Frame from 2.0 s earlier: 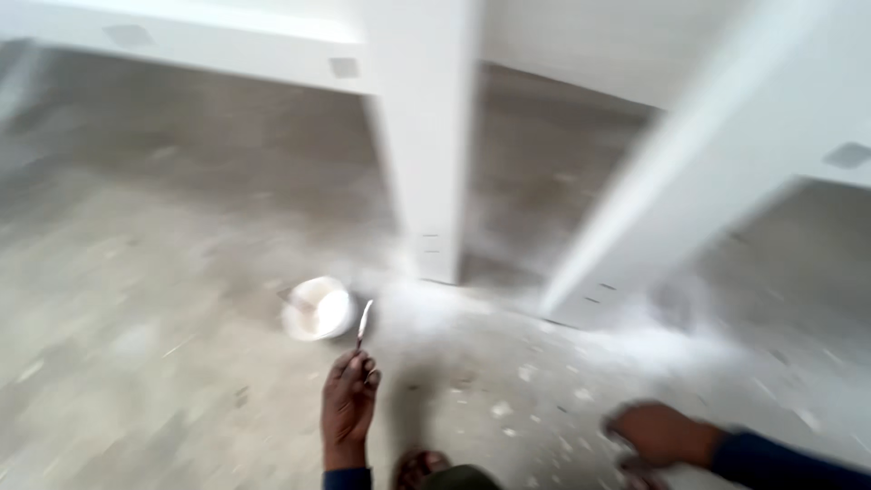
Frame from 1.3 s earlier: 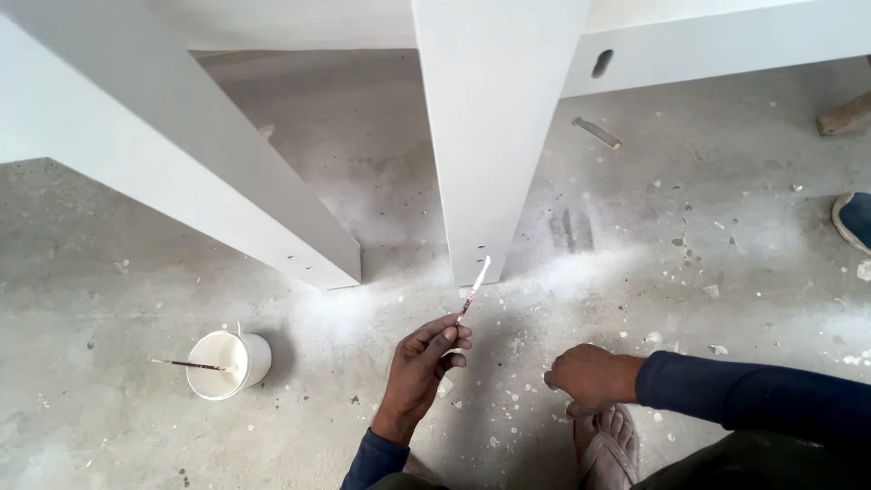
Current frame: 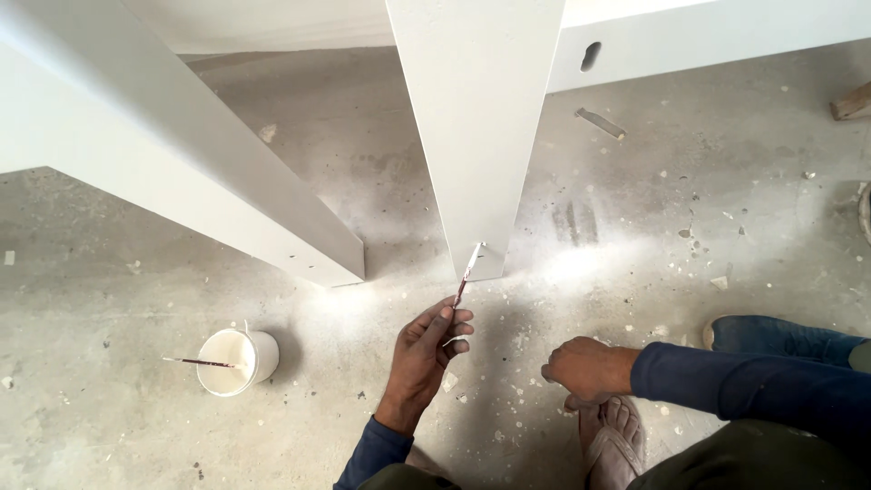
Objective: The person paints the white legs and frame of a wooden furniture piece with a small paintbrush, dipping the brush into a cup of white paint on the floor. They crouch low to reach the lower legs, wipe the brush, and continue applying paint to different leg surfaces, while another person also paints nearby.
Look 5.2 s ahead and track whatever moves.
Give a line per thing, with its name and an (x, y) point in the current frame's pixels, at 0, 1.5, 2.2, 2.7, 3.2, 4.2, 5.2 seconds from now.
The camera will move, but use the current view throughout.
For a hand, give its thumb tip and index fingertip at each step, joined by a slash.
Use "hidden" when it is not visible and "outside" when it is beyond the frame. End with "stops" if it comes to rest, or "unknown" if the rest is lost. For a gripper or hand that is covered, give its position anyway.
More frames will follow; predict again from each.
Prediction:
small maroon-handled paintbrush: (461, 287) (491, 288) (480, 287) (479, 288) (478, 289) (481, 292) (488, 296)
left hand: (446, 313)/(459, 300) (487, 306)/(494, 308) (478, 303)/(488, 306) (473, 306)/(484, 308) (474, 305)/(485, 308) (478, 311)/(488, 314) (488, 315)/(492, 314)
right hand: (573, 411)/(562, 379) (567, 403)/(559, 372) (567, 401)/(558, 370) (560, 398)/(551, 369) (556, 402)/(546, 373) (564, 398)/(554, 366) (555, 400)/(541, 367)

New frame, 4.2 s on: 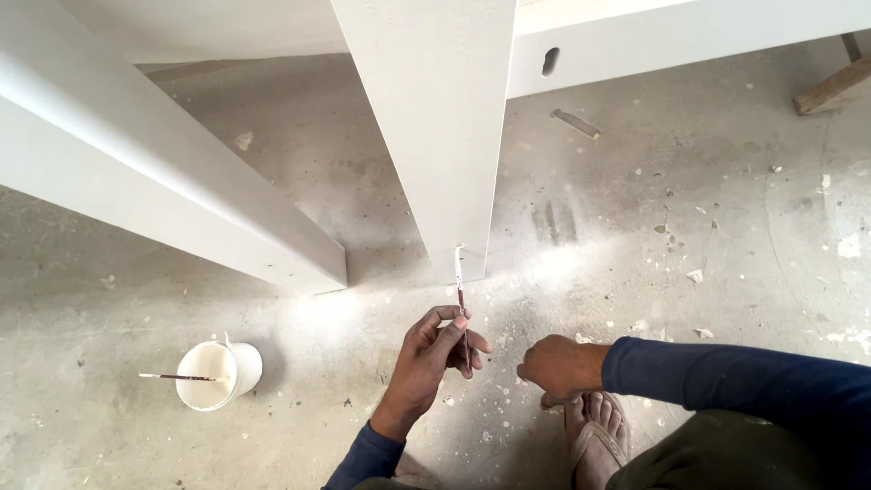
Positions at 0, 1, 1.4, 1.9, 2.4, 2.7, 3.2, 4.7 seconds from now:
small maroon-handled paintbrush: (461, 299) (468, 303) (462, 316) (413, 346) (414, 345) (412, 345) (401, 340) (340, 356)
left hand: (457, 318)/(468, 321) (468, 322)/(472, 321) (459, 342)/(462, 343) (413, 370)/(416, 365) (411, 369)/(416, 363) (411, 370)/(416, 363) (402, 366)/(405, 359) (344, 378)/(338, 382)
right hand: (548, 408)/(537, 376) (538, 410)/(525, 376) (498, 334)/(511, 321) (466, 263)/(495, 252) (470, 267)/(493, 248) (481, 275)/(494, 251) (548, 301)/(552, 290) (652, 446)/(656, 470)

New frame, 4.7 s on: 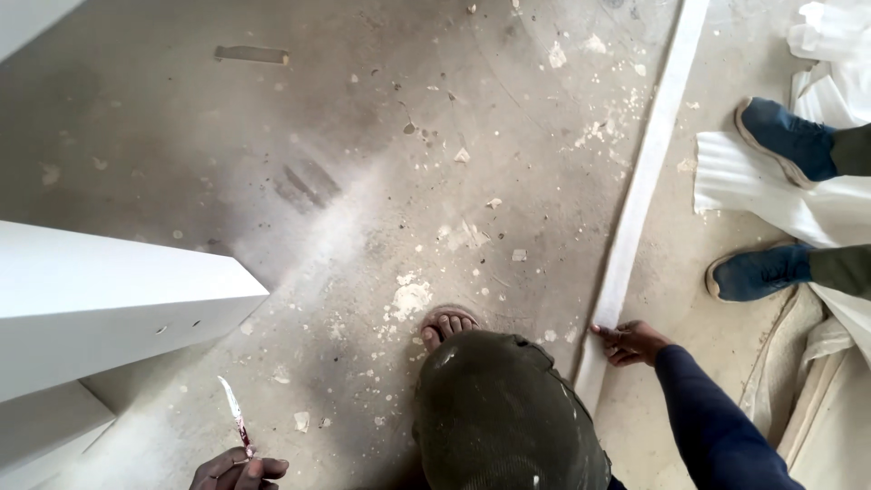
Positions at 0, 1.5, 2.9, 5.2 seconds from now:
small maroon-handled paintbrush: (244, 436) (331, 370) (361, 400) hidden
left hand: (259, 457)/(259, 461) (337, 401)/(346, 385) (351, 426)/(380, 413) unknown
right hand: (596, 330)/(609, 348) (490, 370)/(508, 375) (475, 341)/(484, 340) unknown

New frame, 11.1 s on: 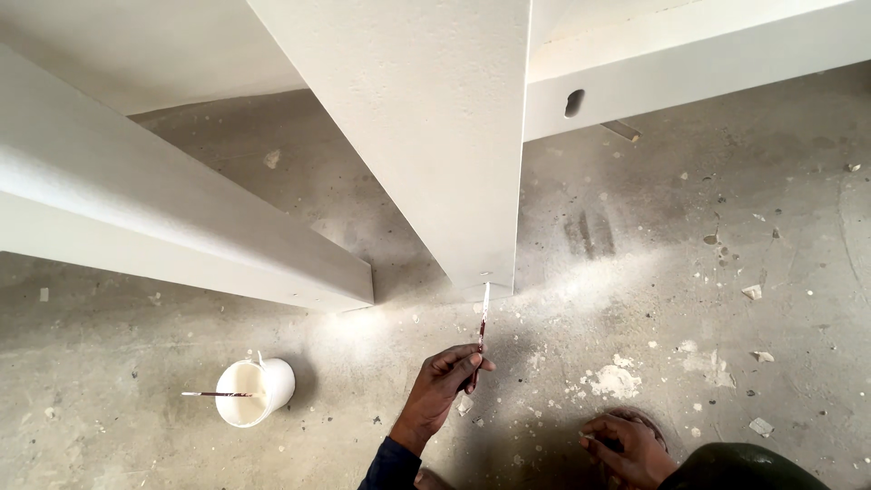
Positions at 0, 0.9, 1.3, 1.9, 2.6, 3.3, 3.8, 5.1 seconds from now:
left hand: (474, 357)/(485, 351) (492, 362)/(495, 362) (495, 366)/(501, 364) (492, 361)/(506, 357) (490, 359)/(503, 354) (492, 362)/(501, 355) (485, 360)/(495, 353) (482, 362)/(491, 361)

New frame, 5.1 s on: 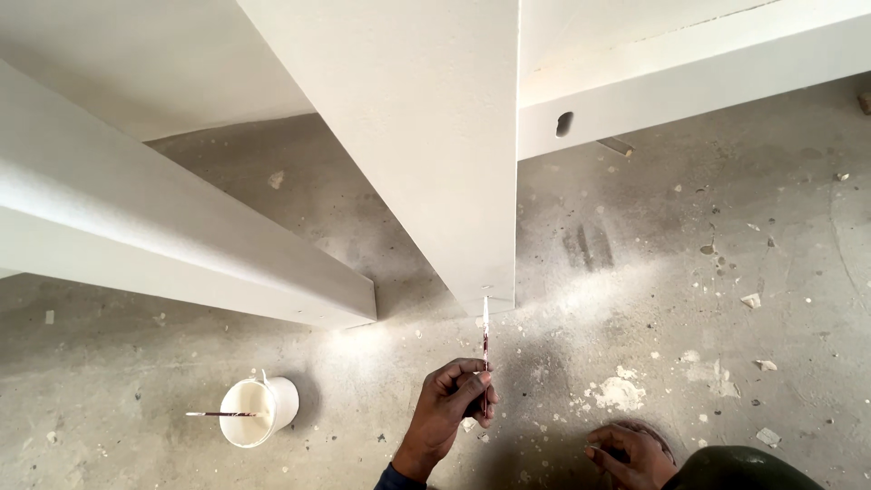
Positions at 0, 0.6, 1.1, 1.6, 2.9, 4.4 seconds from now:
small maroon-handled paintbrush: (486, 350) (494, 349) (491, 348) (489, 343) (452, 396) (433, 384)
left hand: (484, 373)/(493, 372) (492, 371)/(499, 371) (489, 372)/(495, 371) (487, 369)/(493, 368) (453, 425)/(453, 425) (440, 411)/(439, 407)
right hand: (592, 448)/(593, 442) (596, 454)/(596, 447) (594, 451)/(595, 446) (591, 451)/(594, 444) (483, 299)/(510, 243) (521, 312)/(548, 310)

